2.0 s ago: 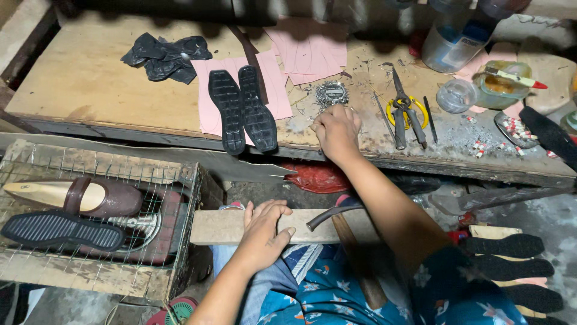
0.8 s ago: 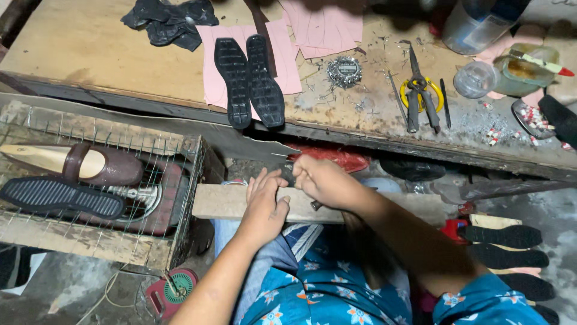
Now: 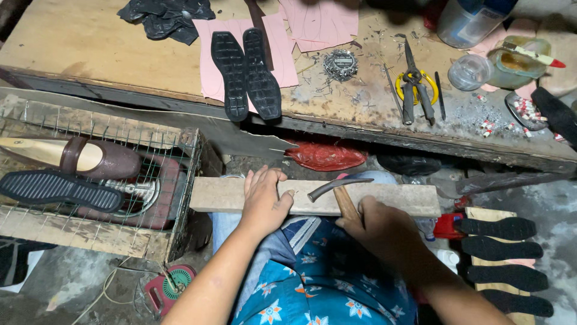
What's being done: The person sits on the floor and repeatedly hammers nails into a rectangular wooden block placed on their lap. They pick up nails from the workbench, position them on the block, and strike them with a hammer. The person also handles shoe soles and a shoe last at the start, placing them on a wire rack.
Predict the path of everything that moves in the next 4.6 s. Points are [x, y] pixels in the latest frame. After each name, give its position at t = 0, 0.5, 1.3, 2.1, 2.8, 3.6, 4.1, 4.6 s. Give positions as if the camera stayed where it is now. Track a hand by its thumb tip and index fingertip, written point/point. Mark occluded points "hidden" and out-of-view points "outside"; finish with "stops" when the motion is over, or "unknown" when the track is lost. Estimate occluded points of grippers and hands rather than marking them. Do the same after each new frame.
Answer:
wooden-handled cobbler's hammer: [350, 212] [347, 213] [338, 209] [329, 208] [329, 206] [333, 207] [330, 208] [328, 207]
right hand: [340, 225]/[364, 218] [343, 235]/[348, 217] [335, 230]/[342, 197] [333, 234]/[336, 199] stops

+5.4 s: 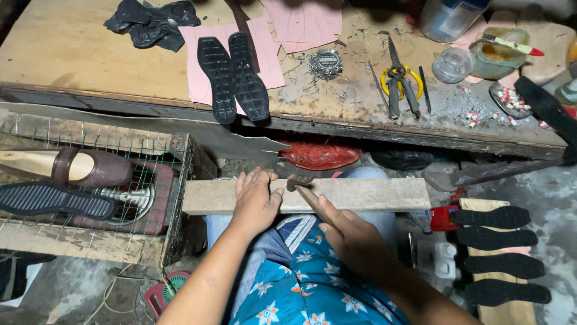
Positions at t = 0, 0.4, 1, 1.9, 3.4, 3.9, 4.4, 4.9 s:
wooden-handled cobbler's hammer: [317, 206] [314, 210] [315, 211] [318, 208] [315, 209] [315, 209] [340, 169] [294, 125]
left hand: [280, 191]/[272, 177] [280, 192]/[272, 178] [280, 191]/[272, 178] [280, 193]/[272, 178] [280, 187]/[272, 178] [278, 187]/[273, 178] [280, 195]/[279, 194] [280, 198]/[279, 194]
right hand: [323, 231]/[322, 197] [320, 235]/[320, 203] [319, 233]/[318, 200] [321, 232]/[321, 197] [322, 233]/[322, 200] [323, 232]/[325, 200] [339, 185]/[337, 165] [292, 133]/[295, 119]

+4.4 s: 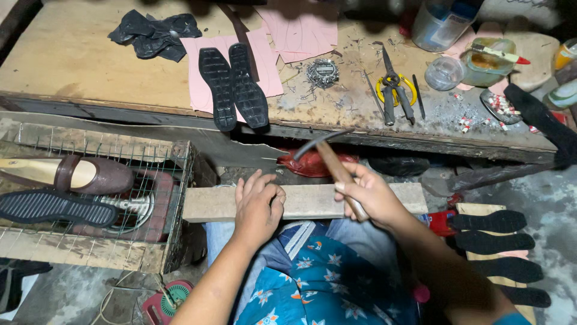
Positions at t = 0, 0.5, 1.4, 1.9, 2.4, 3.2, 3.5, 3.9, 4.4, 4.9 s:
wooden-handled cobbler's hammer: [339, 173] [293, 131] [349, 161] [356, 143] [354, 144] [351, 146] [353, 143] [378, 116] [388, 108] [388, 109]
left hand: [280, 199]/[280, 198] [280, 202]/[279, 198] [264, 182]/[263, 183] [269, 184]/[265, 181] [273, 171]/[270, 174] [298, 102]/[303, 101] [302, 116]/[299, 115] [289, 172]/[281, 174] [286, 175]/[278, 183] [286, 174]/[278, 182]
right hand: [338, 188]/[335, 169] [291, 138]/[294, 125] [349, 177]/[350, 162] [353, 151]/[356, 141] [361, 144]/[373, 137] [353, 153]/[364, 142] [346, 152]/[360, 136] [372, 126]/[384, 109] [378, 114]/[395, 99] [349, 112]/[351, 110]

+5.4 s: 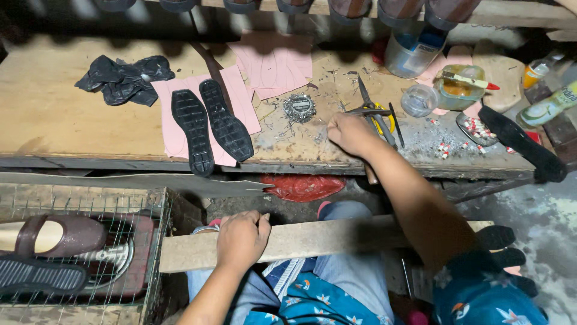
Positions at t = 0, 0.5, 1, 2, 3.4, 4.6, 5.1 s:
wooden-handled cobbler's hammer: [368, 140] [368, 140] [368, 140] [368, 140] [372, 130] [297, 245] [290, 248]
small metal nail: hidden [283, 177] [268, 214] [253, 239] [255, 234] stops
left hand: [267, 217]/[259, 224] [270, 201]/[271, 195] [266, 218]/[264, 219] [249, 240]/[238, 231] stops
right hand: [329, 131]/[331, 129] [294, 169]/[286, 171] [272, 210]/[267, 211] [257, 242]/[260, 238] [365, 158]/[386, 131] [302, 270]/[301, 237] [297, 271]/[291, 237]

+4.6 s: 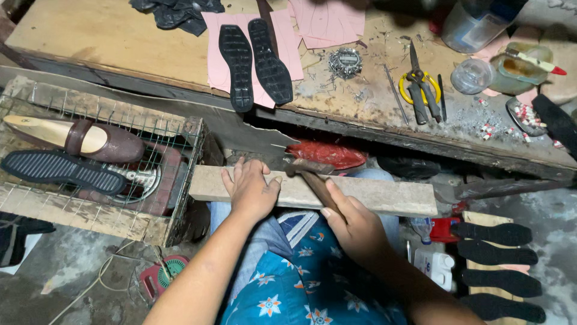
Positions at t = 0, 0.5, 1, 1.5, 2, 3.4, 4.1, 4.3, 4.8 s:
wooden-handled cobbler's hammer: [323, 192] [315, 195] [316, 191] [315, 192] [315, 192] [369, 132] [389, 104] stops
left hand: [277, 182]/[265, 172] [277, 183]/[265, 173] [276, 183]/[264, 173] [277, 184]/[264, 173] [278, 181]/[264, 172] [280, 186]/[278, 186] [281, 188]/[277, 184] [281, 186]/[279, 186] [276, 174]/[276, 175]
right hand: [325, 215]/[329, 184] [320, 216]/[320, 183] [319, 216]/[320, 184] [320, 216]/[321, 183] [320, 215]/[322, 182] [368, 152]/[378, 125] [388, 125]/[397, 101] stops

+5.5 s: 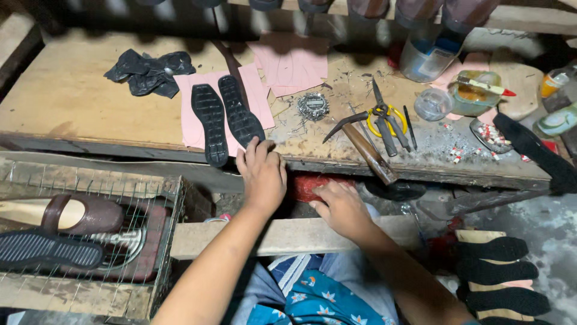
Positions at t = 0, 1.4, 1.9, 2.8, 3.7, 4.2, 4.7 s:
wooden-handled cobbler's hammer: [363, 146] [363, 146] [363, 146] [386, 130] stops
long rectangular wooden block: [296, 237] [297, 236] [316, 221] [306, 233] stops
thin metal rod: [361, 128] [361, 128] [361, 128] [361, 128] [361, 128] [361, 128] [332, 131]
left hand: [281, 164]/[278, 159] [300, 264]/[287, 215] [303, 249]/[290, 204] [302, 259]/[291, 215] [299, 254]/[290, 214] stops
right hand: [313, 205]/[315, 191] [314, 203]/[318, 199] [344, 290]/[339, 287] [377, 129]/[389, 121] [368, 127]/[365, 125] stops

